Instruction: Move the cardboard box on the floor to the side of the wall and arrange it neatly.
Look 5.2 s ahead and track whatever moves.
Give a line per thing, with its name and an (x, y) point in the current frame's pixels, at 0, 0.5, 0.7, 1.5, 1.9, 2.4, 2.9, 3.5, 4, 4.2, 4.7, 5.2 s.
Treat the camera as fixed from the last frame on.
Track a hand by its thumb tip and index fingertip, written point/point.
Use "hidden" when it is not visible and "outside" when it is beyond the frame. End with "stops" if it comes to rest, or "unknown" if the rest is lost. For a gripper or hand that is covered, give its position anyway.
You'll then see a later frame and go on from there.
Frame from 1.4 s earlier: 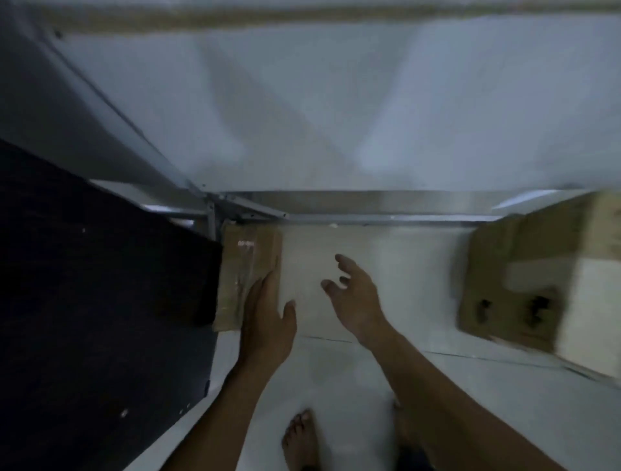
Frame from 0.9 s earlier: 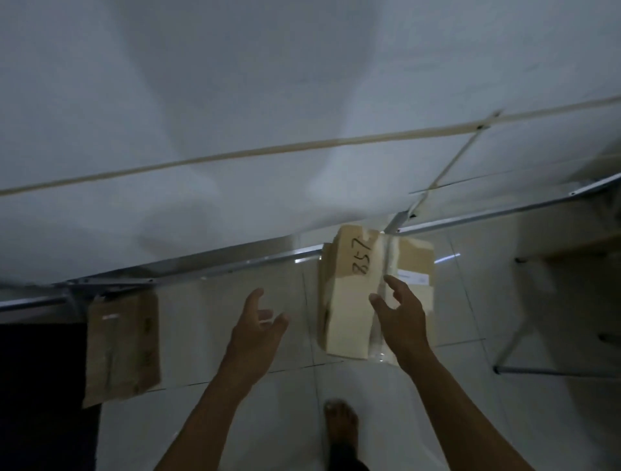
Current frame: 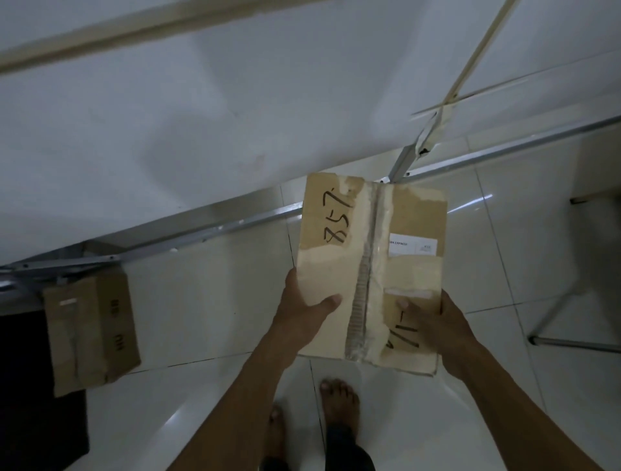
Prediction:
cardboard box marked 857: (371, 274) (297, 299) (252, 307) (168, 336) (174, 319) (164, 315) (157, 303) (137, 309) stops
plain cardboard box with taped seam: (395, 251) (395, 251) (395, 251) (395, 251) (395, 251) (395, 251) (395, 251) (395, 251) (376, 257) (373, 257) (359, 278) (273, 309)
left hand: (340, 291)/(307, 265) (236, 343)/(207, 312) (167, 358)/(143, 327) (83, 391)/(70, 363) (113, 364)/(100, 342) (98, 357)/(93, 334) (99, 349)/(82, 334) (204, 337)/(203, 322) (312, 275)/(297, 268) (325, 274)/(314, 268) (298, 291)/(278, 271) (143, 373)/(123, 346)
right hand: (398, 299)/(412, 287) (315, 328)/(329, 303) (254, 345)/(269, 319) (148, 359)/(164, 340) (171, 335)/(180, 318) (164, 332)/(173, 315) (162, 320)/(181, 309) (269, 299)/(292, 282) (382, 268)/(410, 261) (381, 272)/(402, 269) (365, 300)/(372, 297) (249, 346)/(266, 322)

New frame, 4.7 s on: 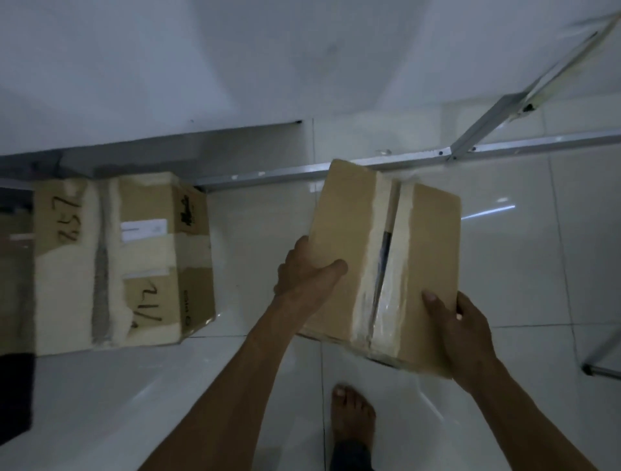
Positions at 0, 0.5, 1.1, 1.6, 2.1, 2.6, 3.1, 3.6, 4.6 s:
plain cardboard box with taped seam: (382, 267) (275, 290) (228, 286) (159, 255) (193, 263) (312, 262) (305, 254) (280, 252) (263, 256)
left hand: (347, 262)/(312, 235) (102, 352)/(78, 304) outside outside outside (102, 273)/(125, 247) (197, 263)/(186, 247) (216, 271)/(163, 248) (221, 303)/(166, 257)
right hand: (430, 290)/(433, 288) (277, 331)/(302, 300) (156, 365)/(186, 329) (40, 304)/(92, 270) (52, 284)/(127, 269) (278, 266)/(296, 259) (312, 234)/(316, 222) (293, 244)/(300, 228) (266, 242)/(300, 215)

